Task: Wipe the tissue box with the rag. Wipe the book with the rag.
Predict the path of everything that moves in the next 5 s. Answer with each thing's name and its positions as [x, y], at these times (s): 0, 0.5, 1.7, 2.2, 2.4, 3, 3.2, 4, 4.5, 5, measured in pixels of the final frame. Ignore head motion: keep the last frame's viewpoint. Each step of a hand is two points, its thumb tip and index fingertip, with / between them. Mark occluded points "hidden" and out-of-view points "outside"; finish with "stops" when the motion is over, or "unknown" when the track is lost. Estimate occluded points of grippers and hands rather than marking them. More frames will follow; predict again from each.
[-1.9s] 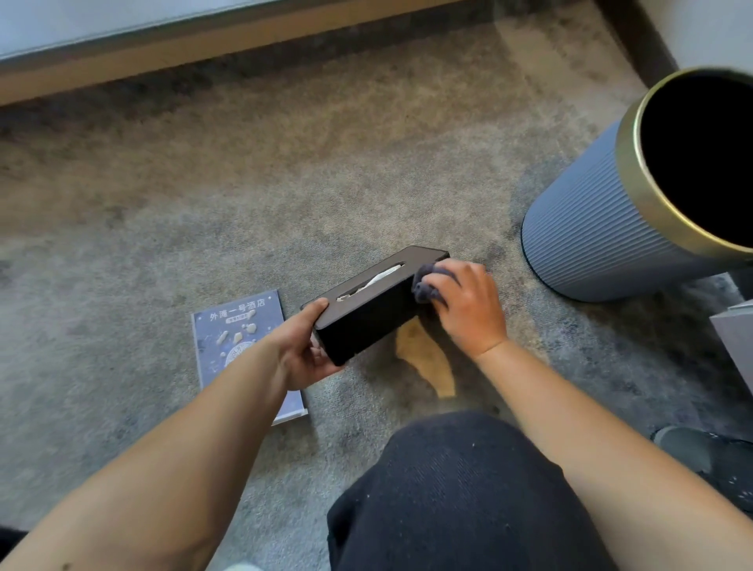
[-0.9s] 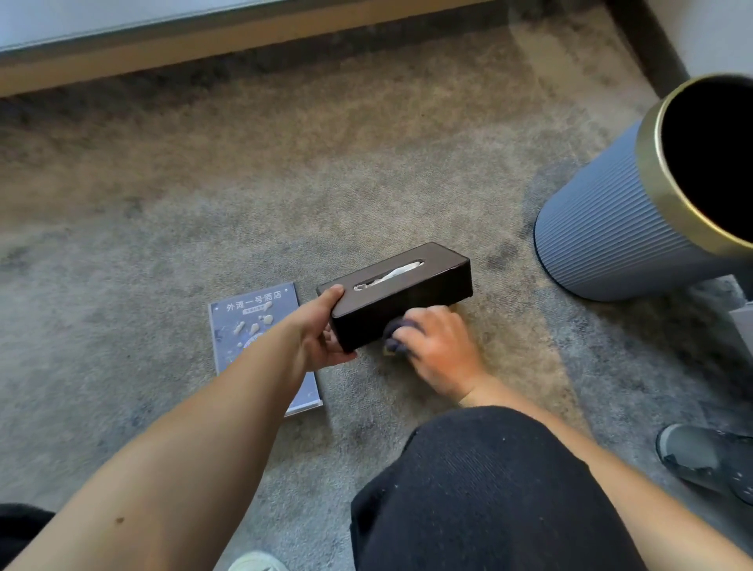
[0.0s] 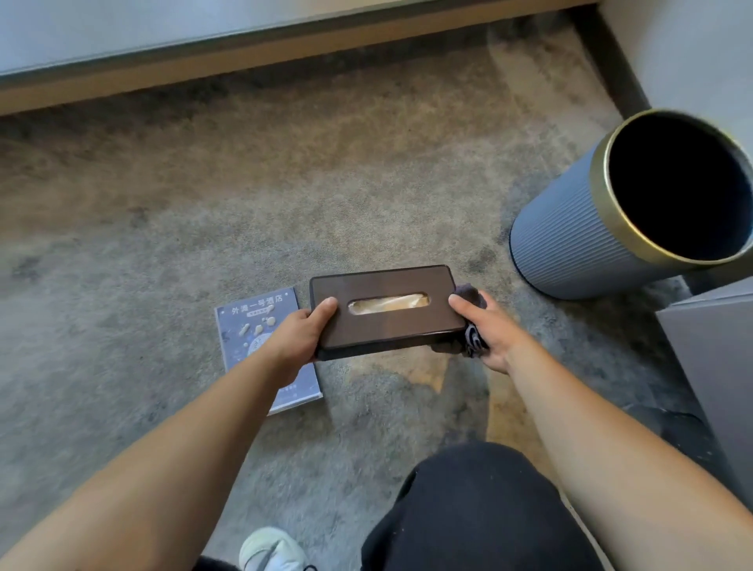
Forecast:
dark brown tissue box: [385, 310] [472, 212] outside outside outside outside outside hidden hidden hidden
dark gray rag: [469, 324] outside hidden outside outside hidden hidden [367, 313] [302, 316] [227, 323]
blue book-like sign with QR code: [262, 344] [262, 344] [262, 344] [262, 344] [262, 344] [262, 344] [262, 344] [262, 344] [262, 344] [219, 369]
left hand: [334, 299]/[338, 323] [241, 180]/[290, 253] unknown
right hand: [447, 302]/[451, 298] outside unknown

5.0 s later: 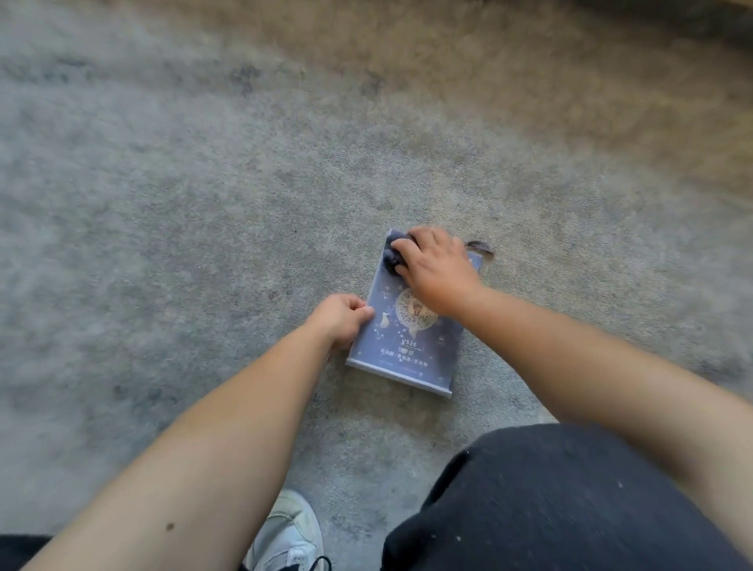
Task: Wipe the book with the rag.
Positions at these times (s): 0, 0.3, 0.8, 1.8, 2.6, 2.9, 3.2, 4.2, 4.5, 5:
dark gray rag: [397, 251] [389, 247] [475, 281] [457, 290] [417, 305] [496, 315] [515, 299] [440, 340] [437, 354] [424, 352]
blue book-like sign with QR code: [414, 313] [413, 312] [417, 319] [441, 322] [443, 318] [446, 319] [446, 319] [447, 316] stops
left hand: [371, 310]/[371, 322] [372, 308]/[372, 321] [373, 307]/[375, 320] [398, 324]/[404, 330] [406, 326]/[409, 330] [401, 326]/[409, 331] [401, 327]/[409, 332] [403, 323]/[412, 330] stops
right hand: [397, 264]/[399, 244] [390, 253]/[391, 238] [479, 295]/[480, 277] [459, 311]/[461, 288] [422, 327]/[421, 306] [498, 331]/[499, 316] [512, 313]/[514, 294] [443, 361]/[443, 345] [447, 376]/[450, 358] [421, 361]/[426, 345]

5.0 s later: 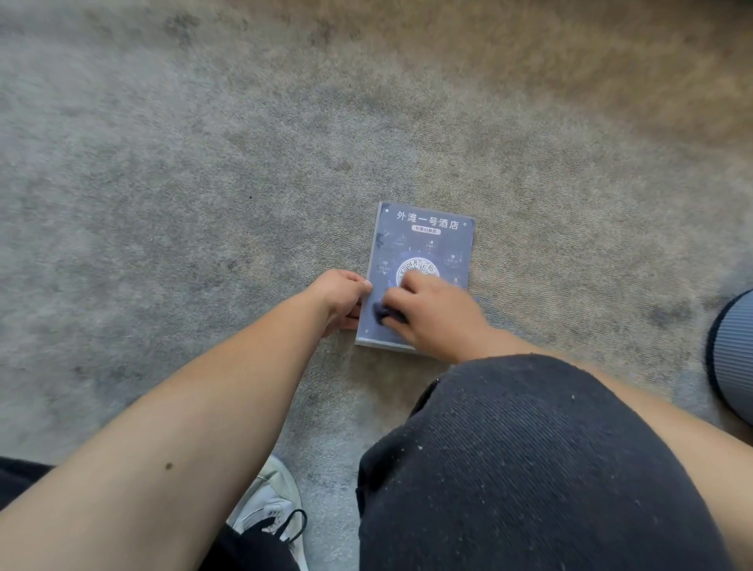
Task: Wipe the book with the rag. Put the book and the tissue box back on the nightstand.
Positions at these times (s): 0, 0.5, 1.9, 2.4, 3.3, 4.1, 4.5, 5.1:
dark gray rag: [386, 312] [458, 337] [470, 230] [469, 341] hidden hidden hidden hidden
right hand: [383, 320]/[388, 305] [447, 352]/[450, 339] [467, 230]/[476, 219] [455, 336]/[464, 332] unknown

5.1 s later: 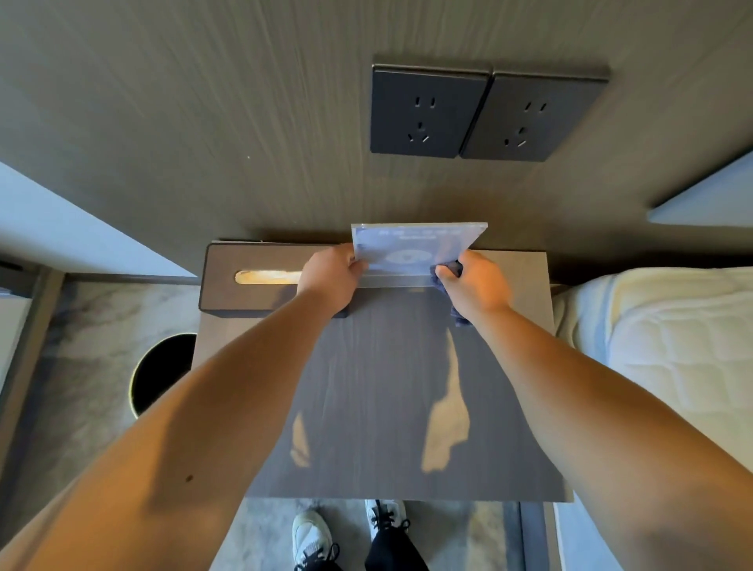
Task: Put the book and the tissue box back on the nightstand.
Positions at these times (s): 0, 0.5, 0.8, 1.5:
dark gray rag: [452, 286] [451, 297] [487, 351] [454, 456]
left hand: [359, 259]/[354, 269] [360, 263]/[357, 261] [324, 329]/[322, 306] [280, 461]/[274, 417]
right hand: [443, 265]/[449, 275] [441, 269]/[443, 268] [473, 344]/[478, 326] [441, 479]/[457, 433]

